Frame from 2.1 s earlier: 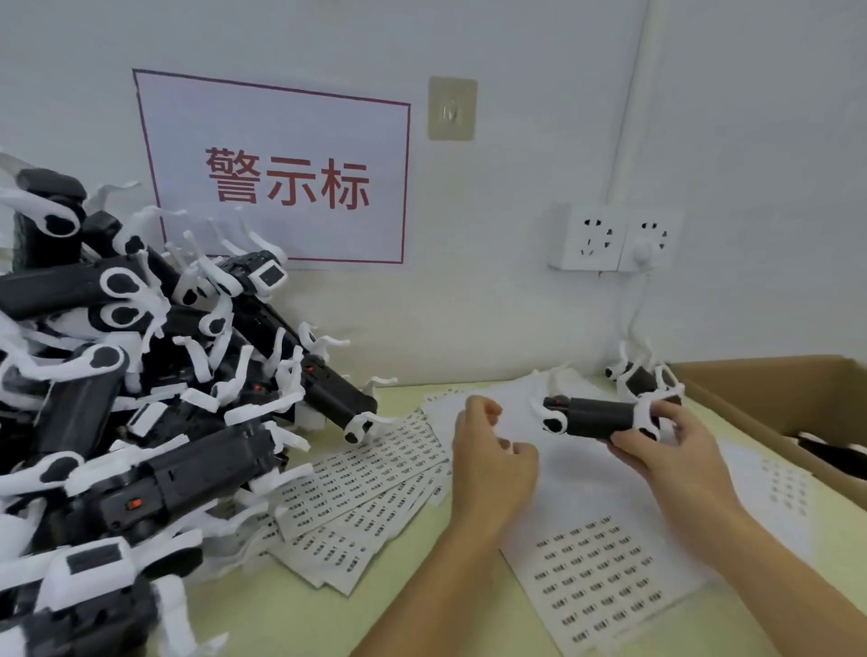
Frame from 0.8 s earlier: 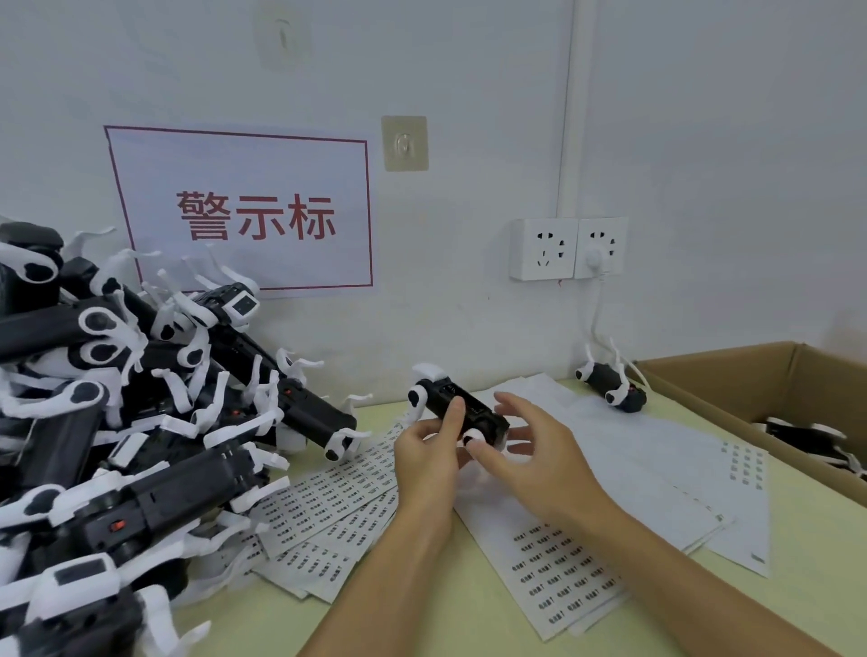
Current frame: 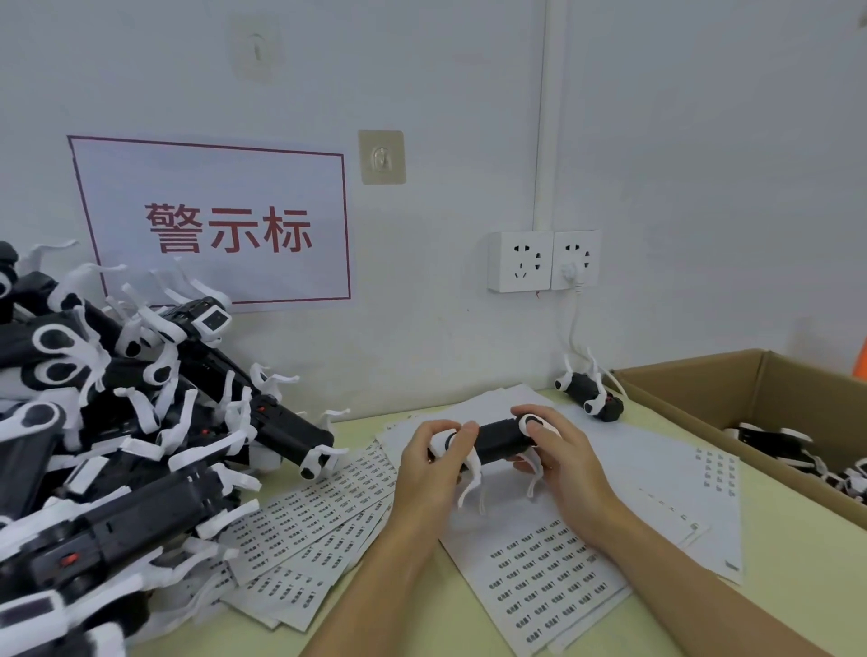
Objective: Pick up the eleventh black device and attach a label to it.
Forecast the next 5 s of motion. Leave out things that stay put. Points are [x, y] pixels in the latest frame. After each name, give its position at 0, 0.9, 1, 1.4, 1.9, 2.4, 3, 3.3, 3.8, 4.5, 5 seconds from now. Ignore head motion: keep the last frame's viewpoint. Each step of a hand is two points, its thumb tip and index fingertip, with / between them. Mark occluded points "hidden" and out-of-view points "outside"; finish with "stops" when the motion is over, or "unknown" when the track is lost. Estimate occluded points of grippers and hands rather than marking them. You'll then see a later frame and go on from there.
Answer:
black robot dog device with white legs: [496, 440] [473, 422] [464, 428] stops
white sheet of black-printed labels: [522, 528] [546, 500] [563, 501] [561, 485] [526, 512] [539, 492] [557, 491] stops
left hand: [467, 424]/[467, 430] [514, 458]/[505, 420] [576, 513]/[570, 471] [615, 590]/[571, 497] [547, 467]/[547, 459] [491, 453]/[516, 467] [546, 498]/[554, 501] [577, 507]/[554, 509] [537, 491]/[538, 506] [551, 502]/[552, 511] [550, 512]/[552, 514]
right hand: [525, 423]/[510, 416] [565, 456]/[555, 445] [579, 478]/[586, 447] [597, 472]/[601, 437] [550, 452]/[550, 498] [573, 529]/[565, 528] [573, 526]/[562, 514] [562, 512]/[552, 514] [558, 505]/[554, 509] [565, 507]/[572, 505] [567, 514]/[559, 504]

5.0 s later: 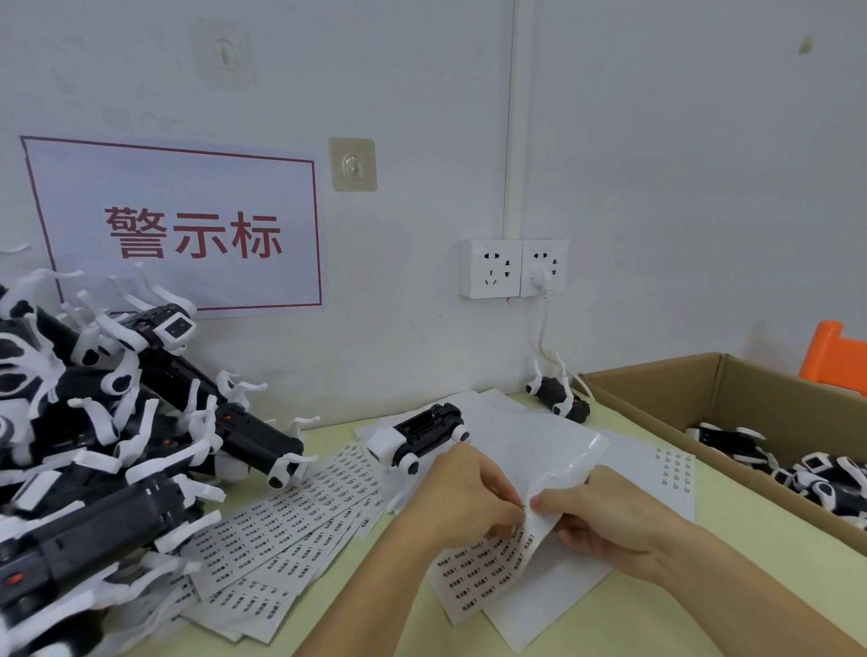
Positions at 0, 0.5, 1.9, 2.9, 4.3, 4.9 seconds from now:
white sheet of black-printed labels: [526, 488] [527, 483] [513, 507] [528, 519] stops
left hand: [515, 514]/[518, 515] [525, 492]/[501, 514] [485, 538]/[488, 522] [486, 483]/[509, 481] [485, 488]/[507, 487] [434, 446]/[410, 399]
right hand: [532, 515]/[525, 506] [537, 527]/[536, 519] [509, 494]/[489, 497] [521, 485]/[499, 478] [509, 480]/[505, 492] [516, 477]/[515, 487]

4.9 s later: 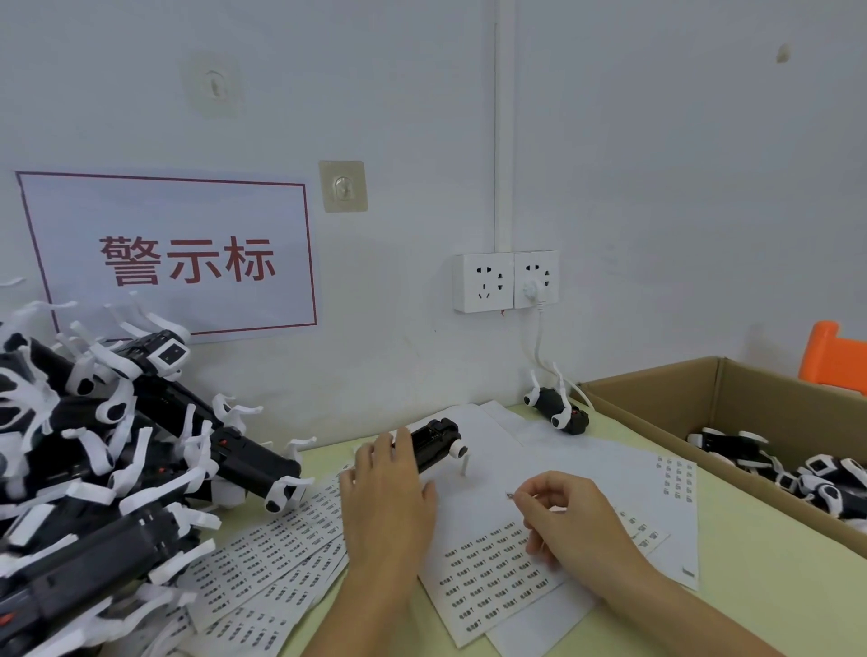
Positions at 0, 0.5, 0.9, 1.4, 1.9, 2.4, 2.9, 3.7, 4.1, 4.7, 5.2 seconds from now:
black robot dog device with white legs: [424, 447] [435, 431] [476, 468] [485, 489] [498, 495] stops
left hand: [432, 463]/[406, 416] [437, 448]/[438, 456] [497, 486]/[490, 477] [511, 514]/[499, 429] [529, 507]/[513, 428] [532, 507]/[513, 428] [526, 495]/[515, 431] [531, 500]/[511, 430] [527, 499]/[514, 432] stops
right hand: [515, 492]/[514, 503] [531, 462]/[531, 471] [547, 448]/[545, 460] [528, 465]/[530, 477] [521, 480]/[525, 490] [521, 479]/[518, 489] [526, 486]/[524, 488] [526, 490]/[524, 495] [527, 489]/[526, 491] stops

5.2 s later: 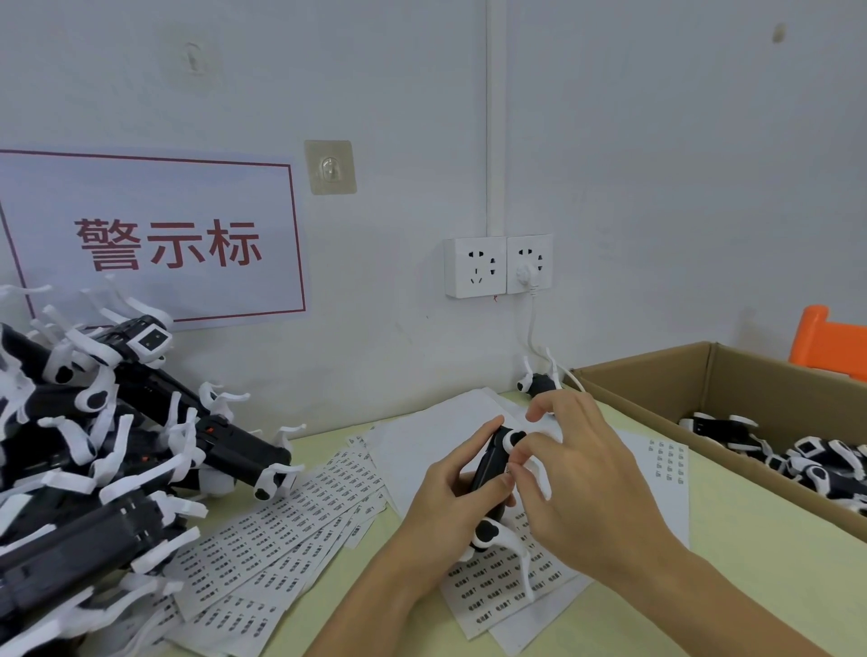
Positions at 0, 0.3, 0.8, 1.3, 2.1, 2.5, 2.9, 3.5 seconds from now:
black robot dog device with white legs: [492, 478] [490, 479] [491, 479] [491, 479] [472, 477] [470, 475] [461, 472] [472, 460]
left hand: [516, 478]/[509, 416] [516, 478]/[509, 416] [516, 482]/[511, 416] [515, 477]/[507, 416] [492, 481]/[487, 417] [483, 480]/[487, 419] [466, 469]/[476, 415] [460, 436]/[453, 438]
right hand: [520, 476]/[524, 471] [518, 473]/[523, 467] [521, 475]/[524, 470] [515, 463]/[531, 464] [525, 495]/[467, 456] [523, 491]/[470, 438] [524, 501]/[462, 468] [468, 511]/[471, 442]

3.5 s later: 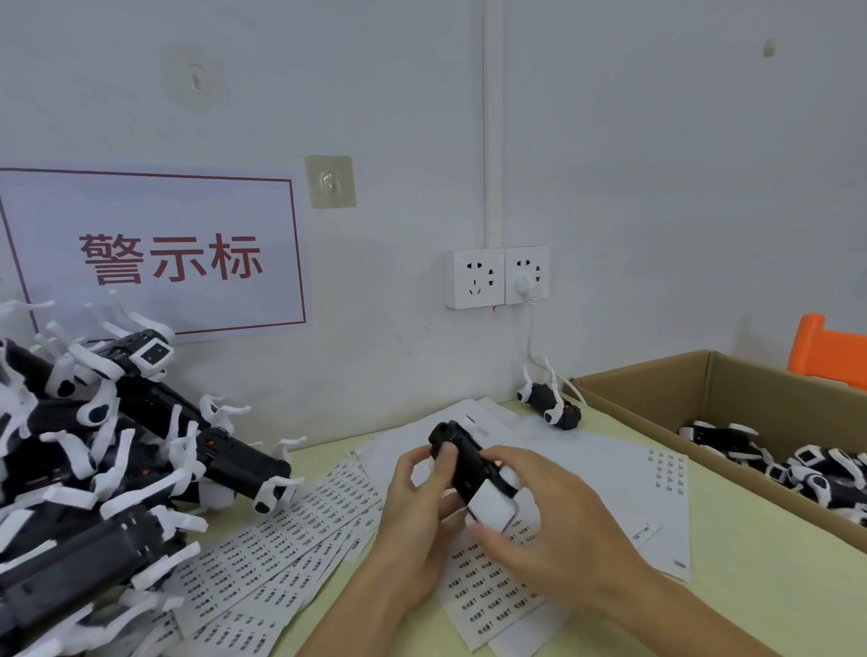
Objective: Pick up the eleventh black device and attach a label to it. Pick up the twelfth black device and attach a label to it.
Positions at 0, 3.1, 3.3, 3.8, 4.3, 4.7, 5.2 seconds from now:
black robot dog device with white legs: [242, 463] [242, 463] [242, 463] [228, 451] [380, 396] [427, 421] [435, 446]
left hand: [459, 448]/[452, 450] [404, 495]/[424, 490] unknown
right hand: [467, 524]/[470, 455] [423, 459]/[391, 450] [283, 481]/[273, 432] [215, 471]/[245, 464] [359, 396]/[373, 391] [430, 419]/[415, 424] [511, 475]/[495, 467]

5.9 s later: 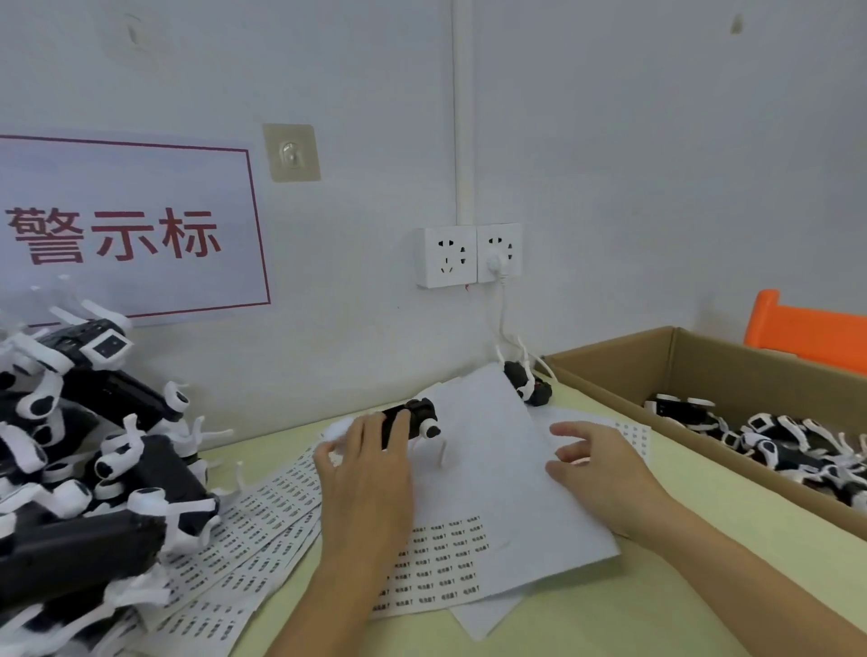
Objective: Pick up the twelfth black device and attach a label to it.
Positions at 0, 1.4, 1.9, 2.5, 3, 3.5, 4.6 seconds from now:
black robot dog device with white legs: [396, 425] [315, 434] stops
white sheet of black-printed labels: [481, 494] [491, 391] [525, 448] [737, 366] [710, 363] [730, 359] [625, 536]
white backing sheets with faint labels: [616, 438] [616, 438] [616, 438] [503, 463] [495, 471] [481, 445] [474, 441]
left hand: [396, 471]/[403, 417] [408, 427]/[423, 419] [442, 453]/[462, 423] [574, 550]/[546, 457] [650, 519]/[572, 448] [516, 459]/[523, 463] [539, 470]/[547, 481]
right hand: [546, 459]/[545, 426] [585, 418]/[567, 402] [588, 423]/[571, 426] [694, 412]/[704, 415] [706, 431]/[699, 418] [715, 423]/[710, 408] [657, 474]/[666, 484]

